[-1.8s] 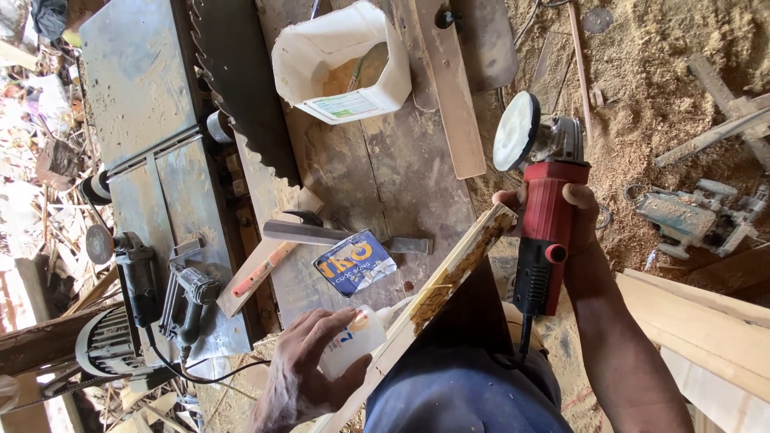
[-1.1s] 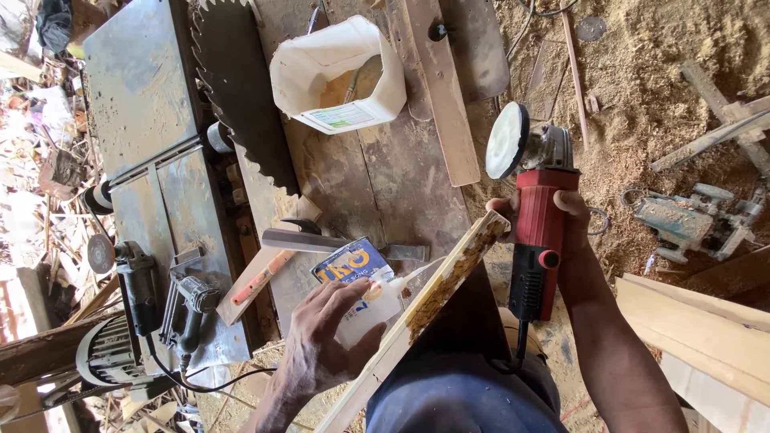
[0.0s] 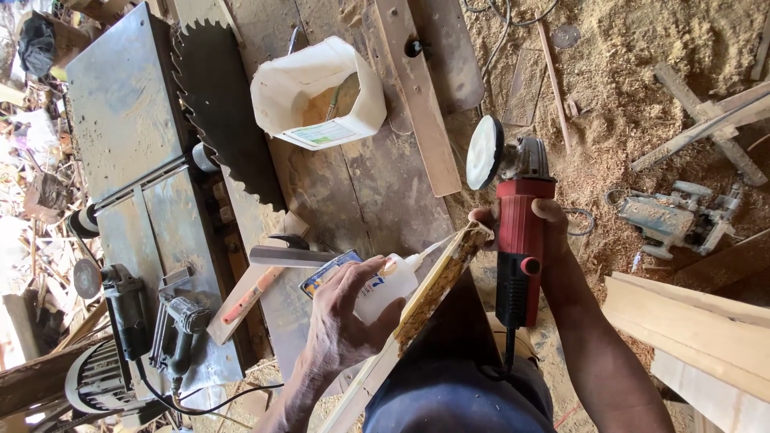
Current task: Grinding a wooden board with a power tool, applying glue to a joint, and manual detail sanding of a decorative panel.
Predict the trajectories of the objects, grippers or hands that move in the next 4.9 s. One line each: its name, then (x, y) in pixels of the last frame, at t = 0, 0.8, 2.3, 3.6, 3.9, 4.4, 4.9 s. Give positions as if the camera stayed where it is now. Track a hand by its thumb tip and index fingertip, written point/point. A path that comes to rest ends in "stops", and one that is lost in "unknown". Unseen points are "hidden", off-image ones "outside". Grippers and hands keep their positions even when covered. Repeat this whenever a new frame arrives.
small white glue bottle: (385, 289) (370, 324) (386, 289) (330, 353) (364, 312) (401, 248) (365, 207)
left hand: (401, 297)/(387, 264) (386, 334)/(372, 298) (400, 302)/(384, 268) (342, 371)/(337, 338) (372, 331)/(373, 296) (402, 269)/(411, 227) (376, 219)/(357, 194)

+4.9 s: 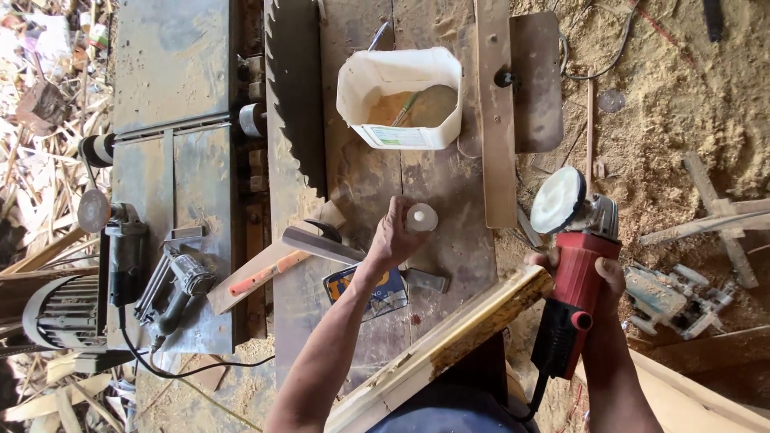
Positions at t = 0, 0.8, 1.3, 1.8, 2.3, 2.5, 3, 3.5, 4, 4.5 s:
red angle grinder with sanding disc: (579, 274) (615, 292) (673, 368) (695, 369) (693, 373) (679, 377) (575, 329) (479, 318) (500, 305) (497, 319)
wooden board with glue-stained edge: (416, 362) (361, 403) outside outside (283, 404) (293, 399) (298, 388) (311, 392) (305, 375) (313, 341)
left hand: (425, 234)/(413, 204) outside/(302, 423) outside/(267, 406) outside/(188, 424) outside/(227, 426) outside/(238, 420) (249, 426)/(249, 402) (261, 427)/(259, 407) (272, 393)/(249, 383) (273, 335)/(252, 332)
right hand: (604, 258)/(557, 258) (640, 282)/(592, 269) (686, 367)/(651, 339) (710, 370)/(668, 349) (705, 372)/(663, 353) (692, 374)/(654, 357) (554, 343)/(562, 322) (471, 337)/(494, 291) (491, 328)/(504, 304) (482, 338)/(508, 315)

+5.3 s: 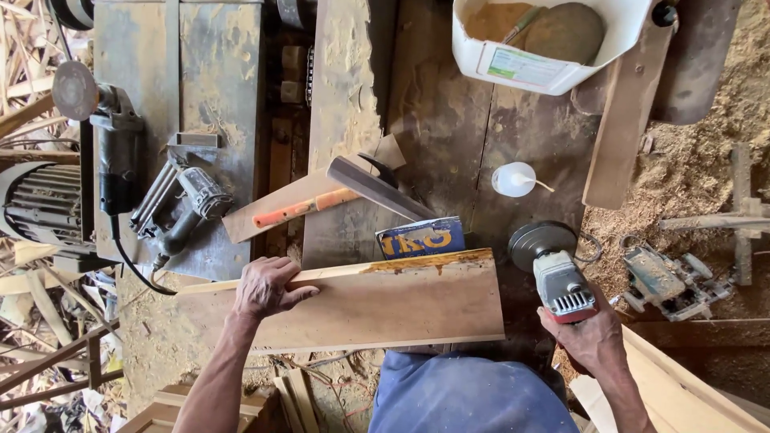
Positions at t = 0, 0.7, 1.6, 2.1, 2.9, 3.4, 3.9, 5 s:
small white glue bottle: (514, 180) (514, 180) (449, 237) (406, 288) (412, 298) (417, 298) (400, 308) (385, 317)
left hand: (318, 288)/(285, 283) (331, 283)/(305, 278) (443, 258)/(456, 214) (410, 303)/(407, 265) (419, 313)/(413, 280) (427, 311)/(420, 280) (411, 319)/(401, 285) (396, 326)/(384, 296)

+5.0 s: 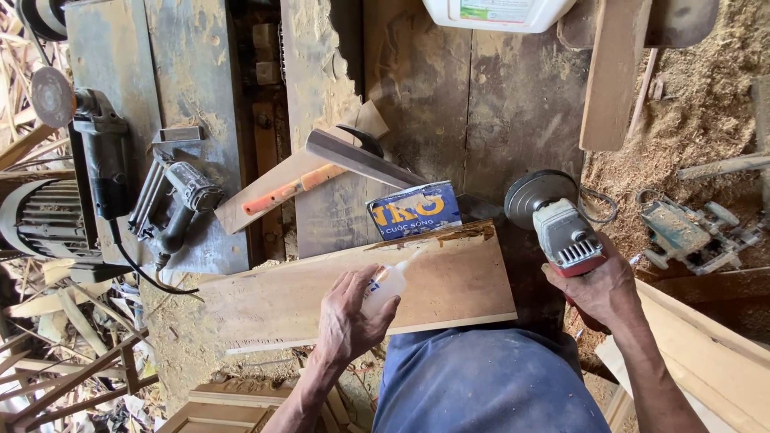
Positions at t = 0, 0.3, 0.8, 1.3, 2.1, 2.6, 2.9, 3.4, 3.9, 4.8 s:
red angle grinder with sanding disc: (576, 256) (577, 256) (582, 254) (586, 254) (592, 250) (593, 248) (590, 249) stops
small white glue bottle: (381, 291) (382, 295) (358, 308) (365, 309) (349, 319) (334, 323) (369, 305) (359, 318) (339, 327) (365, 322)
left hand: (395, 299)/(379, 270) (395, 304)/(380, 274) (372, 317)/(352, 288) (380, 318)/(360, 292) (363, 325)/(342, 300) (350, 329)/(327, 304) (382, 313)/(362, 287) (372, 325)/(352, 298) (355, 332)/(334, 306) (378, 328)/(357, 300)
right hand: (547, 270)/(579, 243) (546, 274)/(578, 244) (553, 274)/(575, 238) (575, 265)/(554, 263) (570, 265)/(560, 257) (563, 273)/(570, 253) (561, 273)/(567, 255) (570, 268)/(564, 260) (555, 275)/(564, 248) (564, 275)/(558, 261)

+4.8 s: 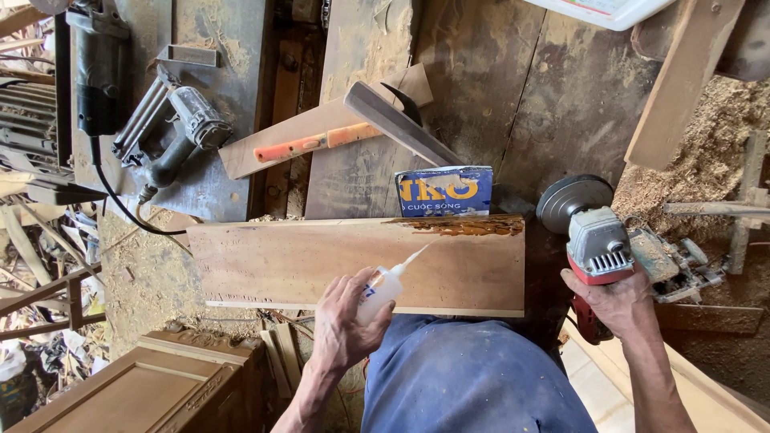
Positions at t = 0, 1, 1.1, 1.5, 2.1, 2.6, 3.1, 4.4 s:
red angle grinder with sanding disc: (600, 265) (592, 276) (596, 284) (597, 302) (598, 304) (600, 309) (590, 314) (612, 286)
small white glue bottle: (378, 296) (399, 263) (428, 255) (445, 244) (439, 215) (468, 169) (491, 142) (344, 217)
left hand: (389, 303)/(374, 272) (401, 278)/(395, 239) (427, 270)/(426, 232) (441, 258)/(444, 221) (431, 231)/(448, 195) (447, 187)/(486, 158) (466, 158)/(510, 140) (348, 238)/(357, 202)
right hand: (571, 282)/(571, 268) (561, 285)/(589, 259) (564, 293)/(591, 267) (567, 311)/(592, 292) (568, 308)/(594, 292) (565, 308)/(598, 300) (555, 308)/(584, 303) (574, 295)/(588, 274)

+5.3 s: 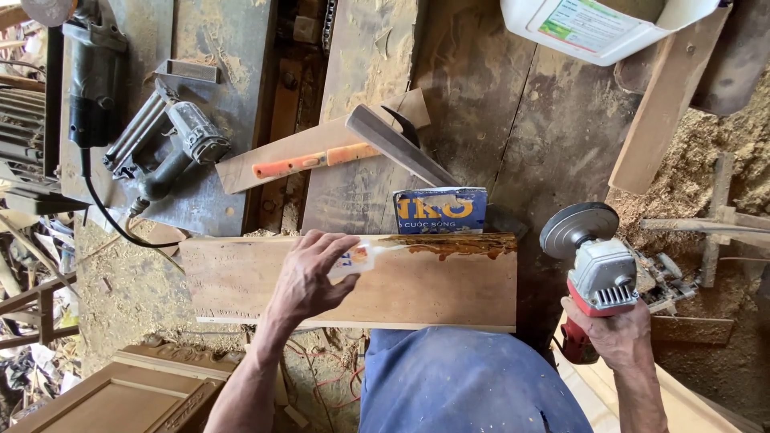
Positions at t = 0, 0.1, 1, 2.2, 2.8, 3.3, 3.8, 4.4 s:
red angle grinder with sanding disc: (602, 296) (602, 295) (612, 309) (662, 380) outside outside outside outside
wooden board with glue-stained edge: (353, 285) (353, 285) (353, 285) (360, 282) (374, 316) (374, 316) (369, 320) (368, 358)
small white glue bottle: (350, 260) (366, 260) (396, 224) (548, 153) stops
blue card with orange lettering: (439, 210) (439, 210) (439, 210) (439, 210) (482, 279) (458, 177) (476, 179) (476, 179)
left hand: (356, 274)/(358, 239) (369, 273)/(372, 238) (413, 249)/(414, 194) (356, 286)/(337, 239) (419, 348)/(436, 281) (462, 296)/(439, 215) (364, 324)/(353, 308) (363, 355)/(368, 339)
right hand: (570, 314)/(570, 297) (579, 305)/(564, 300) (584, 315)/(583, 308) (620, 397)/(635, 379) outside outside outside outside

